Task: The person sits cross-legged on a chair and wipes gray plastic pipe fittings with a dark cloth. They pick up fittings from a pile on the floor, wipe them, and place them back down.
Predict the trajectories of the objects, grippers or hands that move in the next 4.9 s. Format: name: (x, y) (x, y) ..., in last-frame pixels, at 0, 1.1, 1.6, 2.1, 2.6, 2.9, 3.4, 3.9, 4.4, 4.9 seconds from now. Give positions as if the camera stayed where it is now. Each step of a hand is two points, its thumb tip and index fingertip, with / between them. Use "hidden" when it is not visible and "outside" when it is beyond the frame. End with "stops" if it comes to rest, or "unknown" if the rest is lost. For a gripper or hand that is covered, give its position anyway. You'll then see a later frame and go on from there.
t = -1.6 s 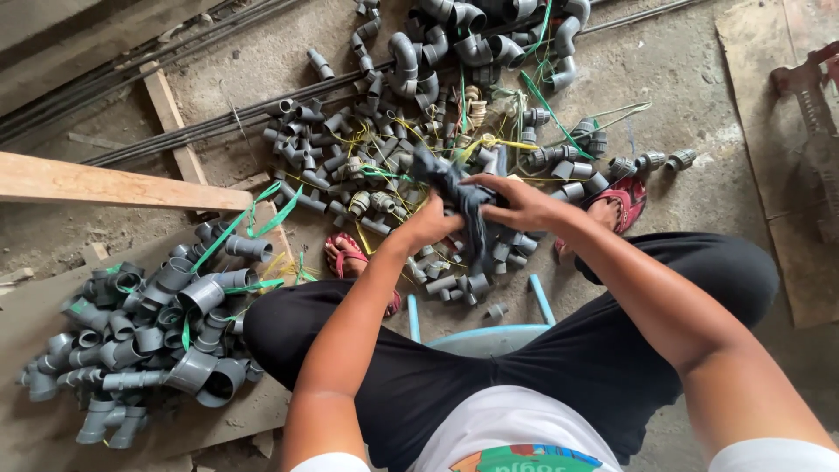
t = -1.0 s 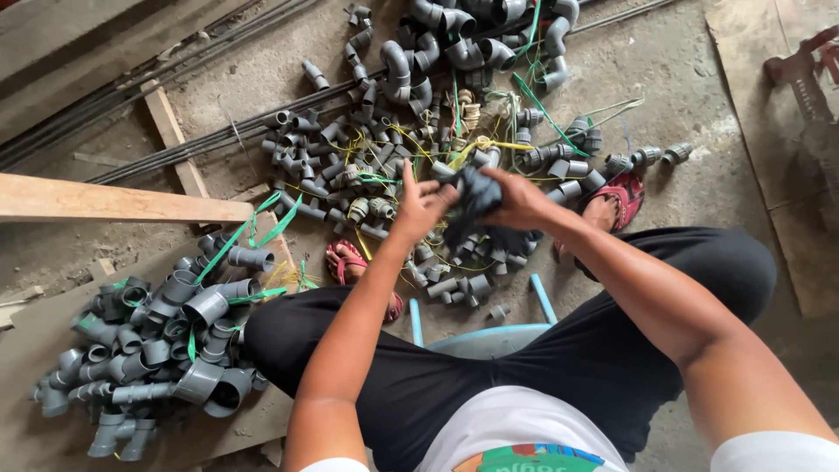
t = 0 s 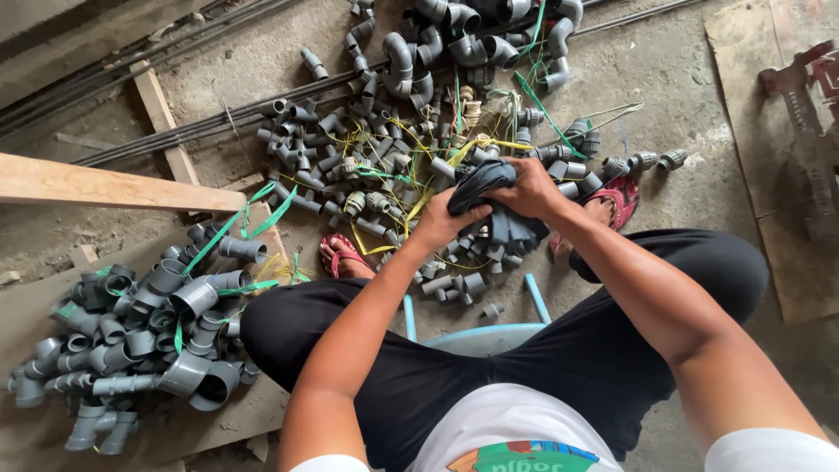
dark cloth: (493, 199) (492, 195) (490, 178) (494, 173) (524, 153) (490, 189) (529, 135) (517, 168) (487, 215) (492, 241)
gray plastic tee pipe fitting: hidden (500, 211) (497, 206) (485, 196) (435, 154) (448, 157) (436, 164) (442, 184) (442, 185) (445, 205)
left hand: (492, 208)/(479, 204) (495, 214)/(479, 167) (483, 213)/(486, 175) (473, 201)/(475, 161) (444, 173)/(420, 148) (455, 177)/(433, 161) (442, 172)/(422, 163) (437, 163)/(435, 164) (436, 165)/(428, 161) (444, 174)/(441, 175)
right hand: (480, 194)/(485, 180) (487, 157)/(486, 171) (500, 150)/(498, 178) (505, 145)/(496, 172) (526, 135)/(538, 112) (481, 189)/(487, 151) (533, 135)/(541, 140) (537, 139)/(531, 108) (483, 196)/(469, 160) (483, 218)/(462, 152)

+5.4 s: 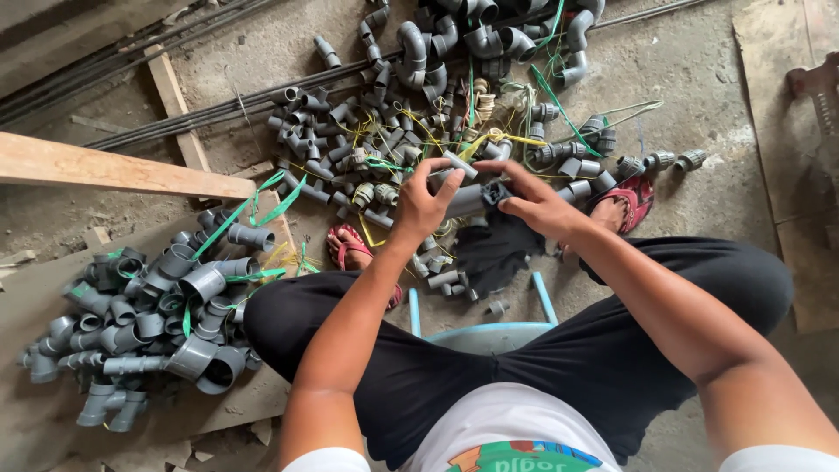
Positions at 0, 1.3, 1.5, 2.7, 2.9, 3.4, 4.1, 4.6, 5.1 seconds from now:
dark cloth: (498, 241) (490, 240) (492, 235) (510, 249) (507, 232) (501, 223) (481, 226) (476, 233) (489, 226)
gray plastic tee pipe fitting: (459, 195) (456, 213) (457, 213) (472, 220) (469, 213) (454, 200) (453, 203) (452, 201) (458, 192)
left hand: (462, 169)/(449, 161) (457, 182)/(449, 175) (463, 184)/(448, 169) (484, 203)/(464, 160) (479, 195)/(452, 159) (458, 180)/(431, 143) (451, 174)/(435, 155) (457, 175)/(435, 158) (479, 193)/(446, 140)
right hand: (502, 199)/(474, 159) (498, 232)/(472, 221) (500, 234)/(473, 222) (484, 229)/(485, 213) (486, 222)/(491, 193) (490, 212)/(490, 185) (483, 239)/(479, 190) (488, 218)/(479, 199) (499, 192)/(489, 194)

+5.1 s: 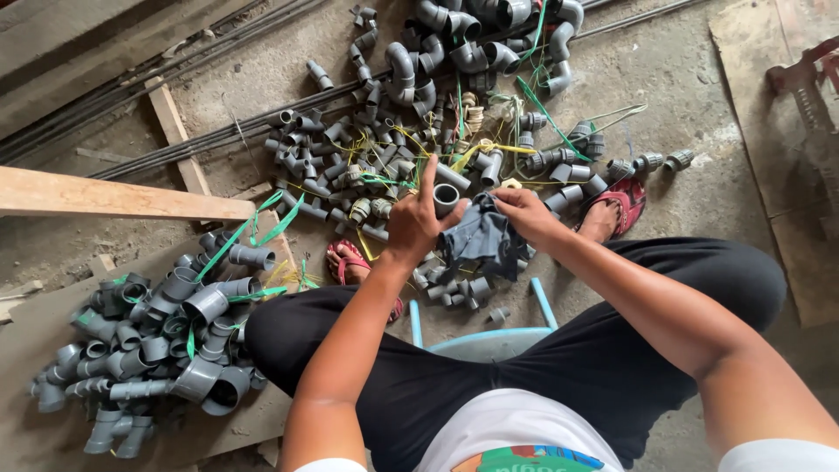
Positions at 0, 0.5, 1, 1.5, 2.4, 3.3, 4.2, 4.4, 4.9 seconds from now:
dark cloth: (481, 236) (497, 213) (528, 155) (505, 144) (517, 150) (507, 175) (486, 179) (487, 187) (504, 161)
gray plastic tee pipe fitting: (447, 205) (446, 199) (426, 184) (440, 199) (403, 176) (409, 170) (438, 176) stops
left hand: (468, 204)/(434, 155) (464, 207)/(431, 154) (444, 194)/(400, 145) (428, 217)/(436, 170) (374, 170)/(409, 171) (391, 165)/(418, 184) (425, 174)/(444, 181) stops
right hand: (488, 202)/(479, 204) (505, 183)/(501, 188) (538, 155)/(562, 130) (528, 166)/(529, 125) (515, 153)/(525, 144) (508, 158)/(519, 136) (472, 196)/(477, 155) (484, 181)/(485, 162) (525, 136)/(520, 132)

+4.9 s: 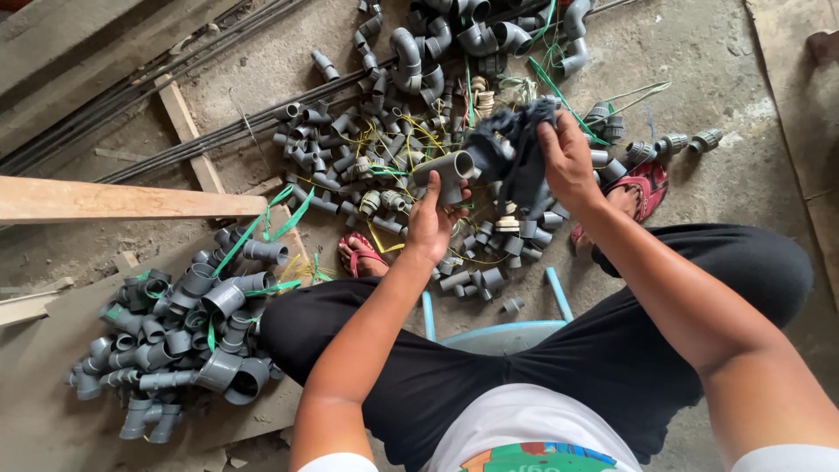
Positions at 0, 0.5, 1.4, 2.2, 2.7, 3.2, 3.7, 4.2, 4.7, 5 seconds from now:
dark cloth: (516, 153) (499, 177) (503, 174) (509, 189) (513, 168) (517, 180) (528, 227) (496, 174) (497, 188) (512, 214)
gray plastic tee pipe fitting: (444, 172) (444, 175) (447, 177) (457, 177) (451, 180) (453, 178) (466, 180) (449, 179) (449, 175) (456, 170)
left hand: (432, 172)/(455, 180) (444, 177)/(454, 183) (445, 175)/(462, 192) (451, 176)/(461, 189) (444, 177)/(462, 194) (455, 183)/(463, 193) (472, 194)/(457, 187) (441, 174)/(458, 198) (448, 181)/(463, 205) (457, 180)/(451, 181)
right hand: (538, 126)/(532, 122) (499, 176)/(494, 161) (493, 198)/(488, 157) (498, 181)/(486, 165) (495, 194)/(484, 174) (504, 181)/(495, 161) (508, 183)/(509, 164) (502, 190)/(485, 163) (498, 183)/(488, 164) (502, 177)/(498, 167)

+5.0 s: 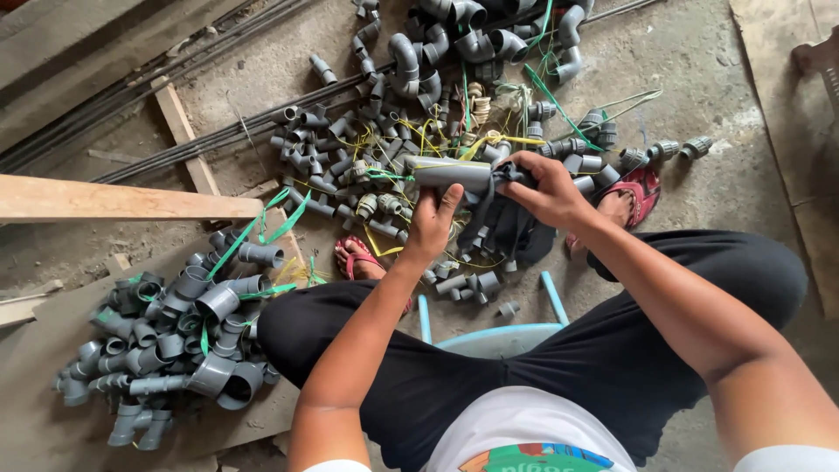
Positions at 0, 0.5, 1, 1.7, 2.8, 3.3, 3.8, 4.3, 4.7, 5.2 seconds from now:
dark cloth: (509, 219) (511, 225) (508, 226) (509, 214) (501, 191) (498, 193) (501, 191) (506, 201) (503, 214) (493, 218)
gray plastic tee pipe fitting: (454, 176) (456, 177) (447, 175) (389, 159) (417, 178) (429, 171) (448, 176) (459, 180) (463, 183) (452, 184)
left hand: (455, 186)/(448, 186) (459, 191)/(442, 169) (447, 187)/(432, 173) (381, 159)/(403, 168) (396, 170)/(428, 181) (412, 169)/(438, 181) (442, 189)/(444, 197) (456, 193)/(453, 199) (459, 193)/(458, 199) (439, 192)/(447, 207)
right hand: (499, 183)/(495, 172) (498, 192)/(491, 187) (492, 186)/(495, 184) (507, 183)/(507, 190) (520, 179)/(515, 187) (489, 191)/(489, 149) (491, 191)/(504, 162) (499, 182)/(508, 154) (502, 183)/(507, 175) (497, 206)/(479, 185)

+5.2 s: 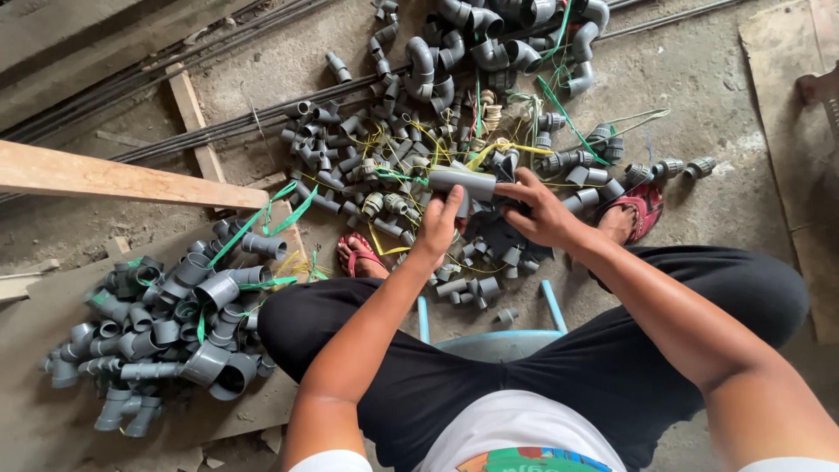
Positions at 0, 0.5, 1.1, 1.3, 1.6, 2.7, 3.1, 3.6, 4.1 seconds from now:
dark cloth: (502, 220) (509, 200) (518, 222) (505, 211) (506, 213) (517, 199) (538, 233) (546, 183) (536, 204)
gray plastic tee pipe fitting: (463, 185) (464, 183) (478, 187) (467, 179) (474, 176) (468, 178) (484, 176) (455, 177) (449, 169)
left hand: (450, 192)/(457, 207) (457, 189)/(463, 205) (470, 195)/(474, 208) (460, 184)/(465, 195) (469, 183)/(464, 187) (467, 194)/(468, 206) (493, 194)/(474, 169) (458, 192)/(450, 162) (446, 185)/(439, 156)
right hand: (507, 209)/(491, 187) (503, 197)/(500, 164) (510, 192)/(520, 179) (507, 203)/(504, 173) (518, 188)/(525, 163) (510, 193)/(518, 181) (525, 179)/(519, 183) (558, 148)/(578, 133) (531, 211)/(520, 159)

